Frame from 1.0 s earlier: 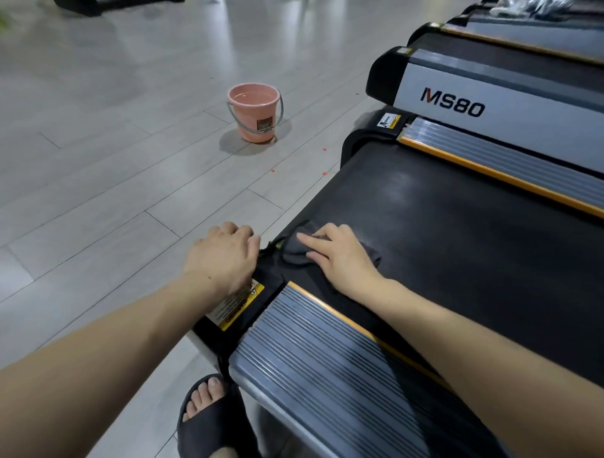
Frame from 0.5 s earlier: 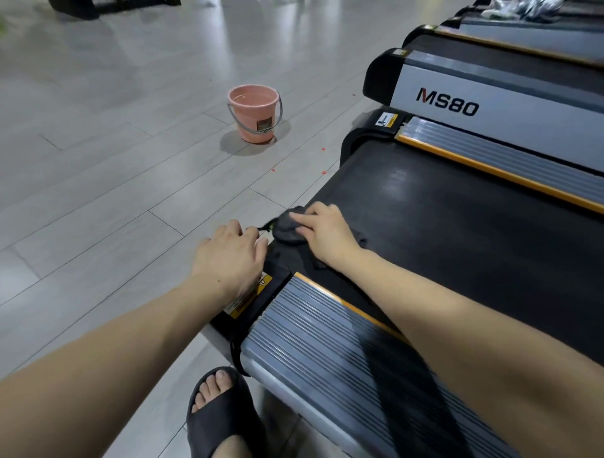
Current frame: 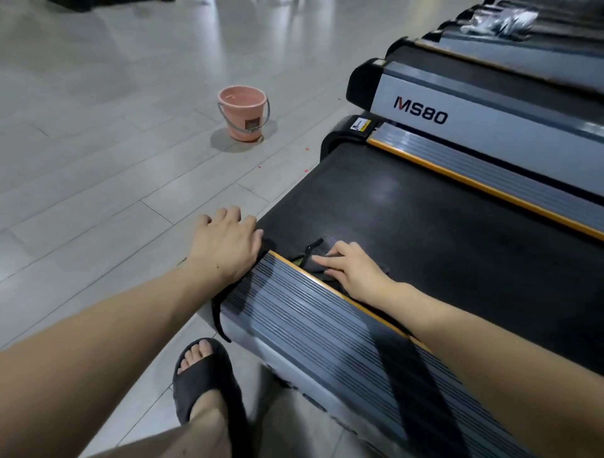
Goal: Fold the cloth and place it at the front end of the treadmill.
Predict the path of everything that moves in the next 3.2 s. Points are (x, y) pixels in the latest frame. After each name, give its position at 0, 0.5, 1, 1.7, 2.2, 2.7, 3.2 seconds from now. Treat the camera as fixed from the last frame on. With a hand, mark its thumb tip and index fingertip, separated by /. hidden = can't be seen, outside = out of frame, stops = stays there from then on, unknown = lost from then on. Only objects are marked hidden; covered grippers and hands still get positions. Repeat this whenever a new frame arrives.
dark gray cleaning cloth: (330, 267) (412, 307) (541, 394) (475, 348) (498, 387) (379, 374) (345, 345)
left hand: (257, 230)/(244, 235) (303, 299)/(297, 284) (476, 353)/(447, 317) (483, 316)/(483, 309) (454, 383)/(453, 348) (309, 294)/(328, 292) (312, 270)/(322, 265)
right hand: (329, 270)/(315, 258) (422, 303)/(414, 283) (570, 366)/(539, 345) (593, 343)/(596, 312) (543, 329)/(541, 329) (452, 353)/(450, 357) (410, 336)/(412, 338)

